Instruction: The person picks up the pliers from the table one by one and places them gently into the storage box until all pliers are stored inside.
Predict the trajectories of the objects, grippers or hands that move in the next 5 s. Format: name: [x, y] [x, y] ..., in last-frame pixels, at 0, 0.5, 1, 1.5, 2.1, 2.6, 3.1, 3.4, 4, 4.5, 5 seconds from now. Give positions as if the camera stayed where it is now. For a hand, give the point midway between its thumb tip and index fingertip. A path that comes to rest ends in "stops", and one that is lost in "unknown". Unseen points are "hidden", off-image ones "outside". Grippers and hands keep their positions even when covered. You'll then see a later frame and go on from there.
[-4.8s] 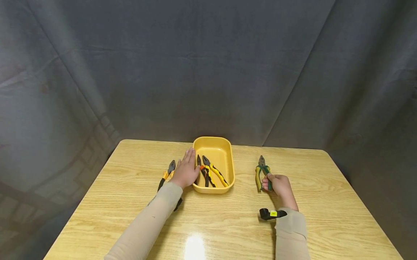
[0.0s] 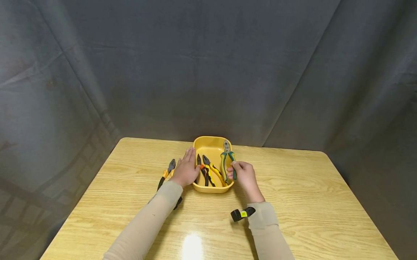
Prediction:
green and yellow handled pliers: [227, 157] [221, 154] [217, 154] [214, 155] [214, 156] [213, 162] stops
right hand: [234, 165] [228, 162] [224, 162] [222, 163] [223, 164] [224, 167] [224, 167] [223, 168] [222, 167] [220, 168] [219, 164]

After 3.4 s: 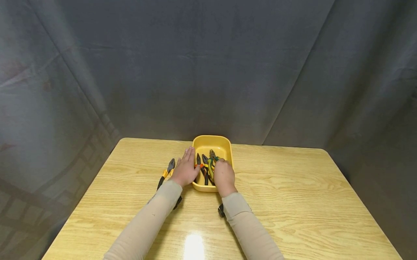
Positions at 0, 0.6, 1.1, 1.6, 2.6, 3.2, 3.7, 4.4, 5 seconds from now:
right hand: [223, 167] [221, 166] [220, 167] [218, 163] [214, 163] [222, 161] [223, 156] [225, 159] [226, 158]

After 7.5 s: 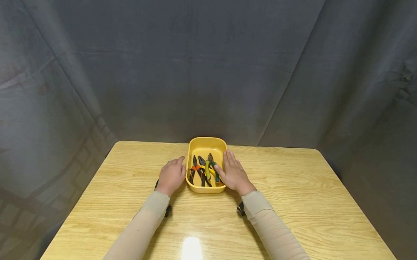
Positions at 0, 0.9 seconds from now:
left hand: [185, 162] [171, 166]

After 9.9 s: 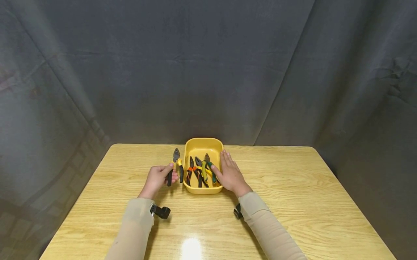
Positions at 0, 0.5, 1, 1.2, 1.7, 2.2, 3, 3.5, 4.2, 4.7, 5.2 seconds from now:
black and orange-yellow handled pliers: [175, 165] [179, 164] [182, 162] [184, 161] [187, 161] [191, 161] [195, 162] [196, 163] [200, 166] stops
left hand: [175, 168] [178, 168] [182, 167] [184, 166] [188, 166] [192, 165] [196, 166] [197, 166] [200, 168] [198, 169] [196, 167]

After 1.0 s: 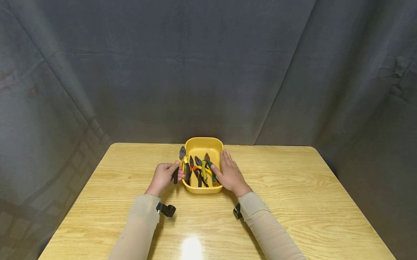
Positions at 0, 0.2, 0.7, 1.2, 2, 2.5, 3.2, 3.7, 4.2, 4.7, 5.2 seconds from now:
black and orange-yellow handled pliers: [182, 162] [184, 161] [187, 161] [190, 161] [195, 161] [196, 163] [199, 166] stops
left hand: [182, 167] [184, 166] [188, 165] [191, 165] [196, 166] [197, 166] [200, 168] [198, 169] [196, 167] [196, 166] [198, 169]

